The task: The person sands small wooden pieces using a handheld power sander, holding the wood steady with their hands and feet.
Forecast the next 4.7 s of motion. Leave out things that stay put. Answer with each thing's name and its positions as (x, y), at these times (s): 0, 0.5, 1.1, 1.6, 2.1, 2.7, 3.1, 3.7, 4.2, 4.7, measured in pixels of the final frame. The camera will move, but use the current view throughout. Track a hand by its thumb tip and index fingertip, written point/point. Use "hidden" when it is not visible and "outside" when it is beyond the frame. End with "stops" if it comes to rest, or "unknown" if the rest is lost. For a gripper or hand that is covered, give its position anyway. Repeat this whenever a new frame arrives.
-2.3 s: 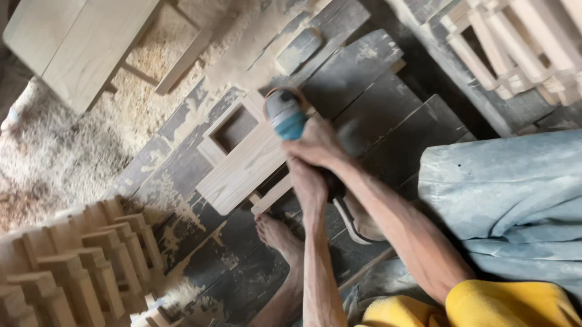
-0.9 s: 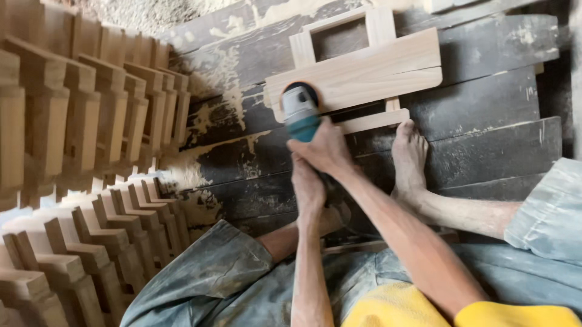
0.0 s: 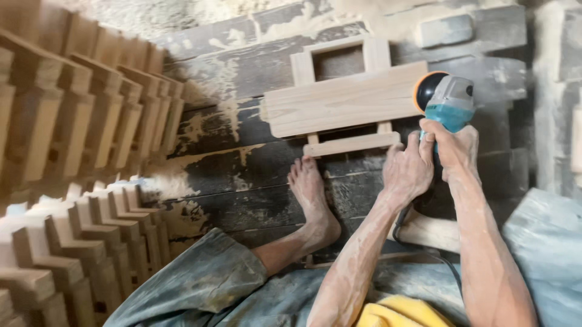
teal and grey power sander: (448, 111) (277, 114) (481, 75) (489, 95) (498, 99) (512, 106) (442, 102) (399, 59) (299, 73) (394, 58)
small folded wooden stool: (346, 102) (346, 102) (346, 102) (351, 102) (370, 55) (348, 108) (346, 103) stops
left hand: (427, 137)/(421, 139) (270, 147)/(282, 141) (449, 93)/(438, 103) (346, 40)/(345, 29) (368, 90)/(384, 72) (357, 164)/(358, 159) (363, 157)/(362, 147) (392, 80)/(386, 82) (294, 101)/(304, 105) (387, 80)/(382, 81)
right hand: (425, 122)/(438, 137) (264, 134)/(290, 122) (451, 84)/(462, 98) (476, 105)/(487, 96) unknown

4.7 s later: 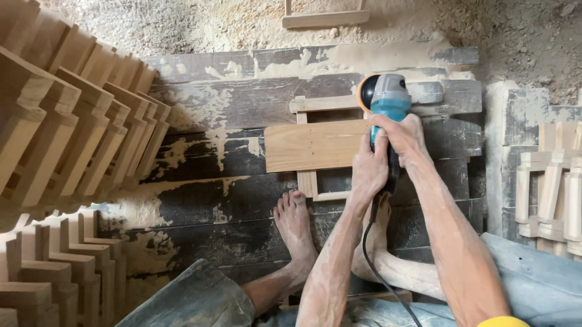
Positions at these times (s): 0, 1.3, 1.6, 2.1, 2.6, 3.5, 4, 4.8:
teal and grey power sander: (388, 109) (299, 116) (355, 113) (398, 106) (309, 113) (386, 166) (290, 150) (305, 149)
left hand: (385, 130)/(376, 127) (298, 145)/(300, 142) (351, 139)/(346, 135) (391, 129)/(381, 125) (310, 140)/(312, 139) (422, 179)/(401, 175) (288, 191)/(285, 177) (309, 198)/(301, 175)
right hand: (367, 120)/(382, 133) (287, 134)/(302, 137) (329, 128)/(343, 140) (376, 116)/(387, 129) (291, 132)/(305, 138) (357, 161)/(351, 151) (266, 168)/(288, 167) (290, 163)/(311, 175)

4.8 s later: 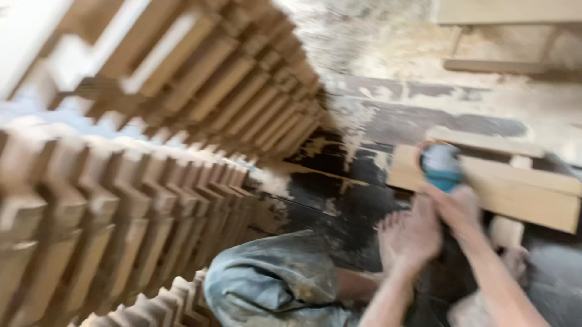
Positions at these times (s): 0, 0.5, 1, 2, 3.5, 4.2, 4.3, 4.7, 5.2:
teal and grey power sander: (442, 174) outside (480, 180) (464, 180) (511, 206) (484, 201) (428, 189) (462, 208) outside
left hand: (430, 220)/(428, 197) (567, 231)/(554, 228) (464, 227)/(470, 209) (449, 224)/(448, 209) (492, 235)/(484, 225) (461, 233)/(458, 222) (413, 230)/(416, 217) (415, 227)/(410, 220) (568, 243)/(552, 238)
right hand: (422, 183)/(440, 200) (543, 216)/(557, 235) (449, 187)/(467, 201) (438, 187)/(458, 196) (467, 209)/(487, 225) (450, 208)/(467, 223) (398, 200)/(420, 204) (427, 216)/(447, 225) (552, 222)/(565, 243)

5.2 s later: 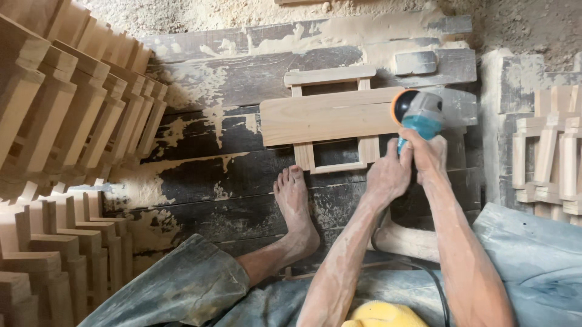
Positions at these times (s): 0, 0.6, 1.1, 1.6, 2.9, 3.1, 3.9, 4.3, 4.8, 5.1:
teal and grey power sander: (420, 122) (271, 123) (416, 107) (458, 120) hidden (449, 127) (384, 142) (275, 148) (275, 155) (322, 151)
small folded wooden stool: hidden hidden hidden hidden (330, 127) (347, 129) (329, 115) stops
left hand: (409, 145)/(399, 143) (268, 157)/(275, 151) (408, 131)/(398, 130) (346, 84)/(337, 70) (323, 154)/(328, 164) (337, 155)/(340, 160) (378, 166)/(367, 158) (265, 178)/(277, 165) (263, 185)/(280, 177) (311, 177)/(320, 171)
right hand: (396, 130)/(408, 142) (250, 142)/(282, 133) (385, 116)/(399, 131) (438, 105)/(443, 120) unknown

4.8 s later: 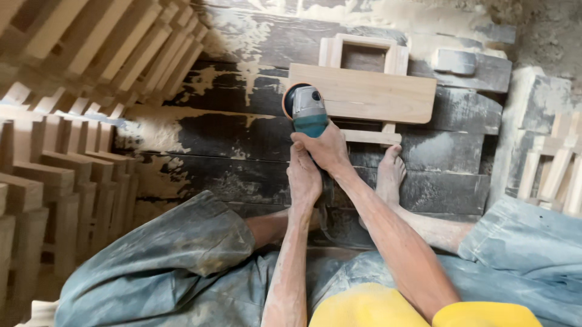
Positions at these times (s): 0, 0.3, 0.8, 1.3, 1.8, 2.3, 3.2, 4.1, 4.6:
teal and grey power sander: (309, 118) (355, 124) (435, 126) (411, 110) (323, 104) (349, 107) (377, 94) (328, 82) (384, 91)
left hand: (296, 143)/(308, 142) (346, 144)/(349, 144) (429, 139)/(420, 142) (398, 123)/(392, 132) (313, 133)/(314, 133) (342, 140)/(328, 138) (363, 120)/(364, 120) (313, 99)/(315, 107) (371, 103)/(374, 119)
right hand: (290, 137)/(312, 126) (331, 142)/(350, 139) (408, 137)/(416, 147) (381, 124)/(396, 135) (297, 117)/(328, 121) (323, 123)/(344, 120) (353, 110)/(370, 120) (302, 101)/(329, 102) (365, 108)/(377, 114)

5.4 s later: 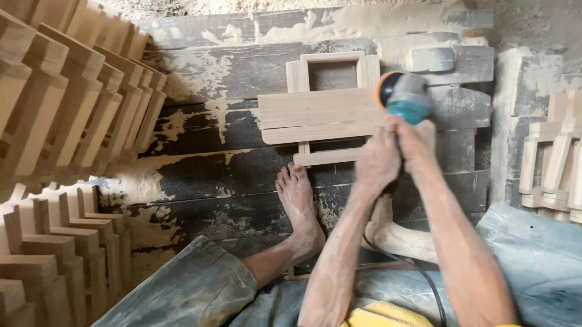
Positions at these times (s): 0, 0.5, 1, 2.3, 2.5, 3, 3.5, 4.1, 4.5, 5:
teal and grey power sander: (406, 105) (272, 121) (430, 114) (418, 130) (410, 141) (347, 141) (333, 153) (432, 131) (277, 121) (391, 110)
left hand: (392, 123)/(388, 136) (278, 155)/(275, 147) (420, 128)/(415, 135) (432, 162)/(411, 161) (423, 165)/(408, 167) (342, 170)/(321, 168) (350, 187)/(345, 181) (421, 150)/(409, 160) (287, 171)/(283, 153) (378, 155)/(379, 129)
right hand: (385, 120)/(392, 125) (248, 144)/(276, 131) (403, 124)/(415, 128) (394, 145)/(399, 145) (390, 159)/(396, 156) (327, 161)/(348, 154) (307, 177)/(326, 166) (409, 145)/(416, 153) (250, 145)/(280, 132) (365, 124)/(379, 132)

